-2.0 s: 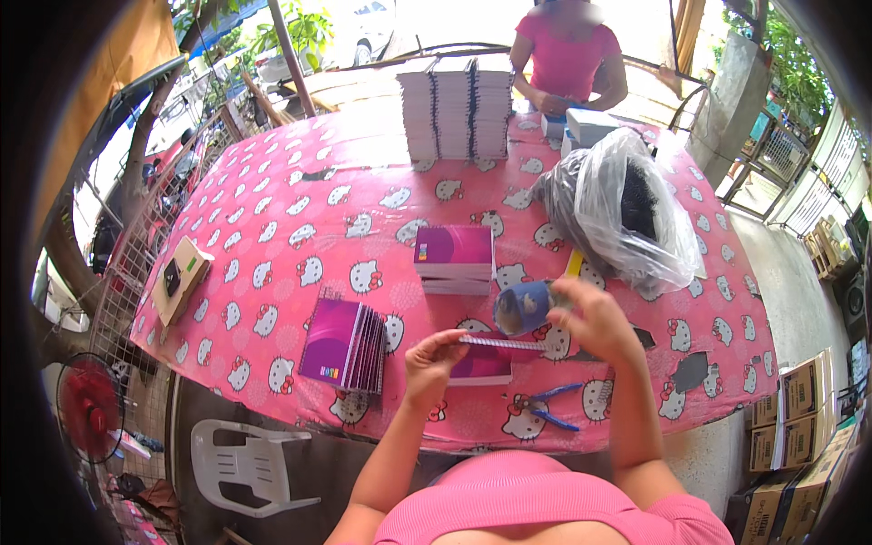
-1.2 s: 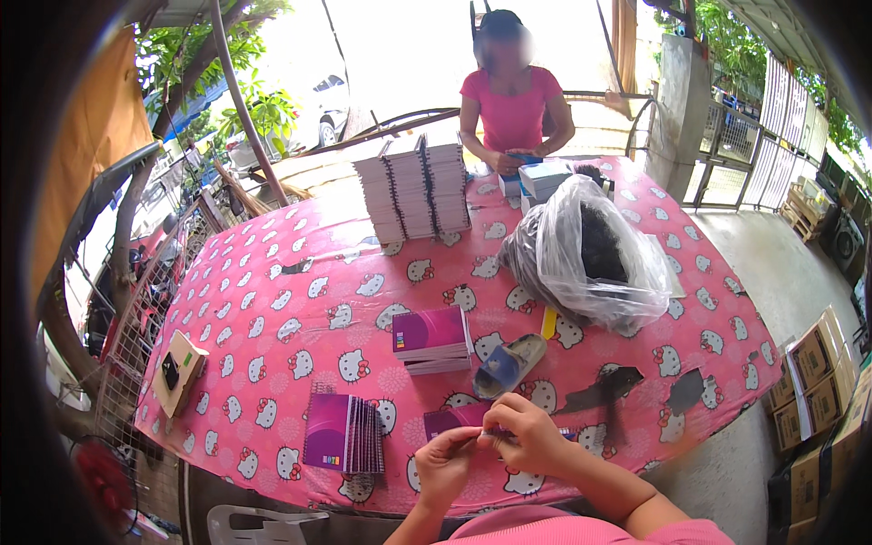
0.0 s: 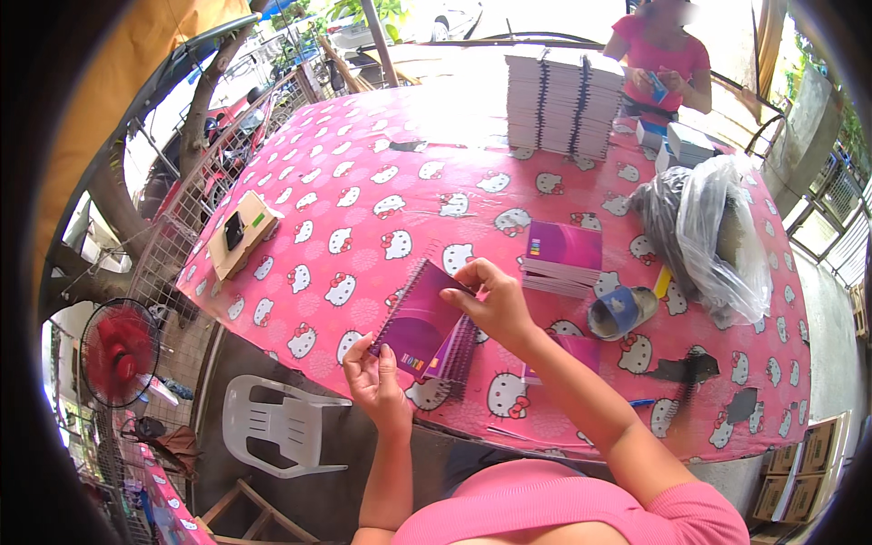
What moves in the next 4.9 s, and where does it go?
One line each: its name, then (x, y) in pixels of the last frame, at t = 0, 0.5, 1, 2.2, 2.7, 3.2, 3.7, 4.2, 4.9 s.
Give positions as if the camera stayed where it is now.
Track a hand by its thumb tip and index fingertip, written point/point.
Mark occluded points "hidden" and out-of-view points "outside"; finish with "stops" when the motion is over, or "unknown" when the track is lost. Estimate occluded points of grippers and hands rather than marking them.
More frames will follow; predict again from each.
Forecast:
black spiral coil: hidden hidden hidden (683, 379) (645, 364) (628, 359) (629, 361) (624, 364) (624, 369)
left hand: (383, 353)/(365, 339) (348, 346)/(359, 329) (351, 368)/(341, 344) (587, 360)/(590, 351) (589, 360)/(584, 348) (589, 361)/(587, 348) (590, 360)/(590, 347) (585, 359)/(585, 348) (582, 361)/(582, 342)
right hand: (451, 290)/(460, 266) (451, 297)/(453, 270) (556, 329)/(578, 317) (678, 376)/(691, 380) (645, 365)/(645, 350) (614, 366)/(613, 353) (617, 364)/(612, 352) (603, 362)/(609, 350) (594, 357)/(604, 352)

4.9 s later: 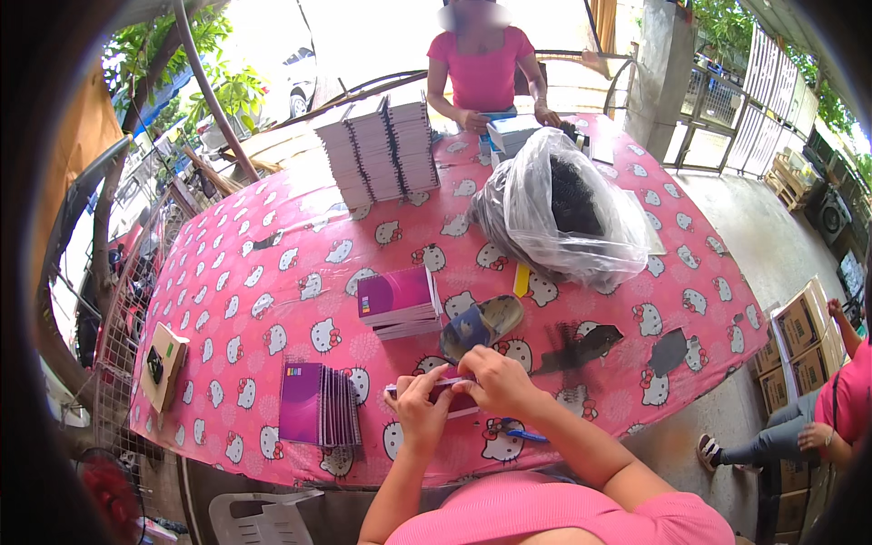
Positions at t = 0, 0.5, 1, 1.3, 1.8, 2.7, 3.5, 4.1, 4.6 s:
blue slide sandal: (481, 326) (483, 318) (492, 348) (486, 330) (449, 347) (471, 334) stops
blue-handled pliers: (518, 432) (518, 432) (518, 432) (518, 432) (518, 432) (459, 414) (503, 439) stops
purple notebook: (436, 391) (444, 387) (452, 385) (452, 389) (454, 388) (435, 380) (306, 392) (298, 399) (298, 399)
purple notebook: hidden hidden hidden hidden hidden (455, 386) (446, 389) (446, 387) (436, 390)
black spiral coil: (497, 381) (513, 378) (505, 376) (467, 376) (452, 374) (442, 380) (279, 388) hidden hidden
left hand: (455, 387)/(447, 371) (462, 387)/(451, 373) (470, 384)/(452, 362) (442, 380)/(424, 366) (417, 384)/(409, 366) (431, 407)/(427, 400) (277, 419)/(269, 416) (433, 400)/(406, 363) (445, 388)/(438, 380)
right hand: (460, 381)/(469, 374) (507, 329)/(500, 302) (515, 347)/(504, 327) (496, 353)/(482, 330) (477, 343)/(467, 328) (471, 428)/(472, 395) (475, 379)/(495, 357) (459, 384)/(464, 372) (488, 377)/(495, 350)

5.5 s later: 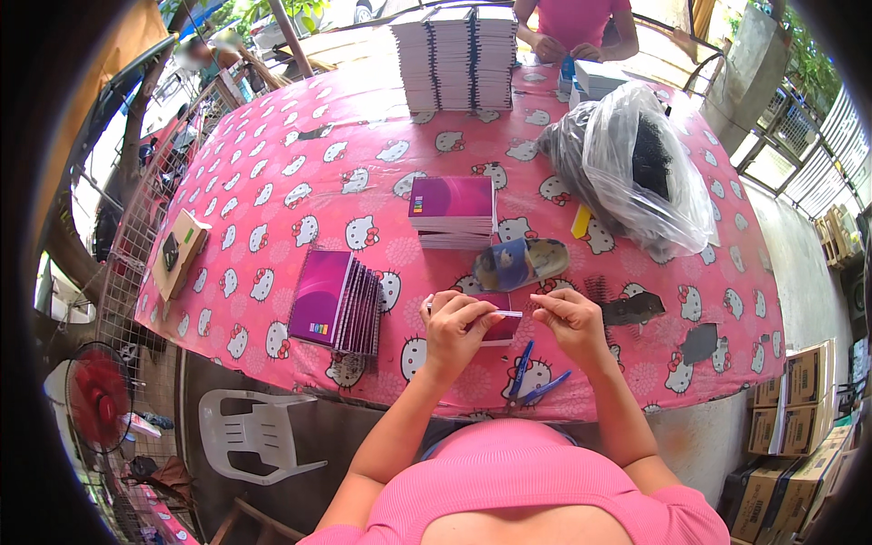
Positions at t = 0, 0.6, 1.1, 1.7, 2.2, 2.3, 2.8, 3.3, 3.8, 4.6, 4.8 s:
blue slide sandal: (520, 263) (520, 263) (520, 263) (520, 263) (520, 263) (520, 263) (520, 263) (520, 263) (526, 248) (529, 287) (496, 284)
black spiral coil: (548, 307) (543, 313) (541, 313) (536, 315) (533, 318) (532, 317) (532, 316) (535, 320) (556, 324) (531, 318) (488, 312)
left hand: (499, 316)/(490, 308) (498, 317)/(490, 310) (498, 315)/(489, 309) (490, 316)/(483, 303) (472, 331)/(482, 316) (472, 332)/(481, 319) (472, 330)/(479, 317) (492, 325)/(483, 310) (493, 328)/(481, 317) (477, 316)/(461, 290) (455, 312)/(445, 288)
right hand: (541, 314)/(535, 294) (526, 320)/(522, 310) (522, 318)/(518, 304) (511, 318)/(523, 307) (514, 323)/(524, 313) (514, 323)/(523, 312) (514, 323)/(523, 312) (515, 318)/(524, 311) (544, 274)/(545, 238) (533, 301)/(526, 272) (516, 290)/(501, 265)

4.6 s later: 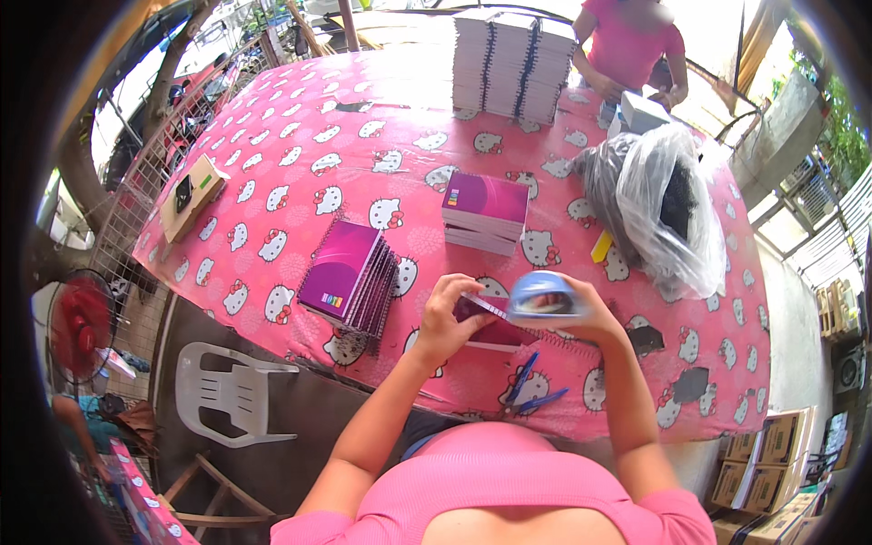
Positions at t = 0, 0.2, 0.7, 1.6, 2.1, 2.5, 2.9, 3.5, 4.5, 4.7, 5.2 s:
blue slide sandal: (546, 301) (515, 291) (558, 257) (559, 270) stops
blue-handled pliers: (527, 392) (527, 392) (527, 392) (500, 369) (519, 375) (537, 379) stops
purple notebook: (492, 317) (491, 321) (501, 320) (480, 312) (391, 265) (336, 272) stops
purple notebook: hidden hidden hidden (435, 319) (435, 319) (435, 319) (496, 318) (490, 317) (502, 309) (488, 316) (488, 316)
black spiral coil: (542, 331) (500, 317) (505, 305) (497, 313) (438, 271) hidden hidden hidden hidden hidden hidden
left hand: (490, 319)/(480, 290) (468, 311)/(463, 286) (474, 308)/(465, 294) (477, 340)/(476, 332) (293, 310)/(284, 283) (270, 296)/(296, 278) (422, 313)/(407, 283) outside (503, 320)/(493, 277) (506, 330)/(503, 283) (499, 325)/(501, 281)
right hand: (546, 315)/(544, 286) (531, 301)/(521, 274) (570, 285)/(582, 252) (512, 361)/(499, 374) (403, 260)/(406, 221) (383, 260)/(407, 220) (535, 320)/(548, 316) (503, 316)/(516, 314) (522, 317)/(534, 303) (484, 309)/(495, 292) (468, 333)/(482, 321)

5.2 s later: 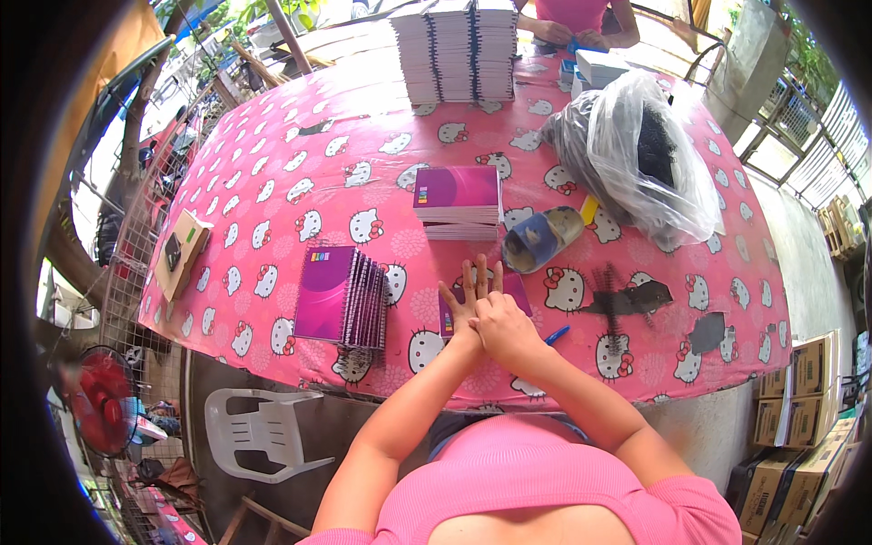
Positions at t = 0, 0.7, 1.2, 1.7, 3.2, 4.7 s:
blue slide sandal: (542, 237) (542, 237) (542, 237) (542, 237) (542, 237) (521, 270)
black spiral coil: hidden (605, 284) (610, 295) (561, 284) (530, 296) (496, 295)
left hand: (502, 310)/(494, 266) (501, 285)/(490, 270) (503, 301)/(503, 288) (514, 293)/(506, 288) (501, 303)/(495, 291) (475, 297)/(464, 278)
right hand: (469, 325)/(481, 310) (597, 287)/(615, 280) (604, 288)/(598, 272) (536, 278)/(535, 270) (522, 299)/(526, 286) (540, 281)/(526, 260)

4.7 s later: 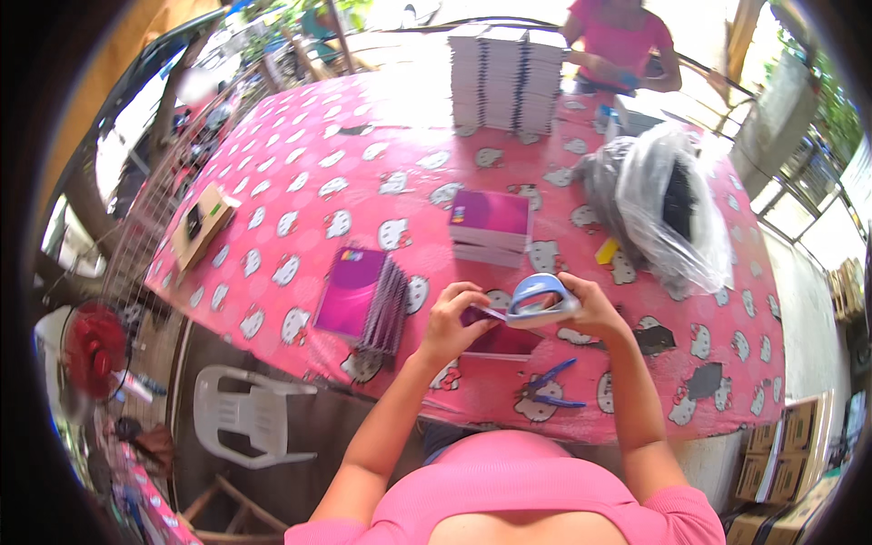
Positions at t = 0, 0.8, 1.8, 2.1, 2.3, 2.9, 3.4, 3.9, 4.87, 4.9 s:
blue slide sandal: (542, 301) (565, 261) (553, 293) stops
blue-handled pliers: (545, 391) (545, 391) (525, 368) (533, 368) (527, 366) (540, 385) stops
purple notebook: (501, 331) (512, 318) (496, 320) (500, 322) (502, 321) (351, 284) stops
purple notebook: hidden hidden (520, 333) (520, 333) (520, 333) (520, 333) (510, 338) (502, 334) stops
black spiral coil: (515, 322) hidden (507, 321) (512, 324) (514, 323) (326, 272) hidden hidden hidden hidden
black spiral coil: hidden hidden (620, 344) (620, 344) (620, 344) (620, 344) (620, 344) (620, 344) (559, 343) (559, 342)
left hand: (495, 321)/(488, 300) (490, 308)/(492, 294) (499, 344)/(490, 334) (503, 346)/(493, 338) (504, 350)/(498, 341) (305, 290)/(309, 307) (303, 317)/(258, 304) (519, 335)/(527, 323) (517, 339)/(517, 326) (516, 339)/(517, 326)
right hand: (558, 315)/(548, 293) (582, 282)/(576, 262) (526, 385)/(535, 354) (530, 385)/(542, 354) (528, 384)/(538, 355) (539, 376)/(552, 353) (535, 339)/(554, 326) (639, 323)/(639, 311) (541, 343)/(540, 334) (540, 343)/(539, 334)

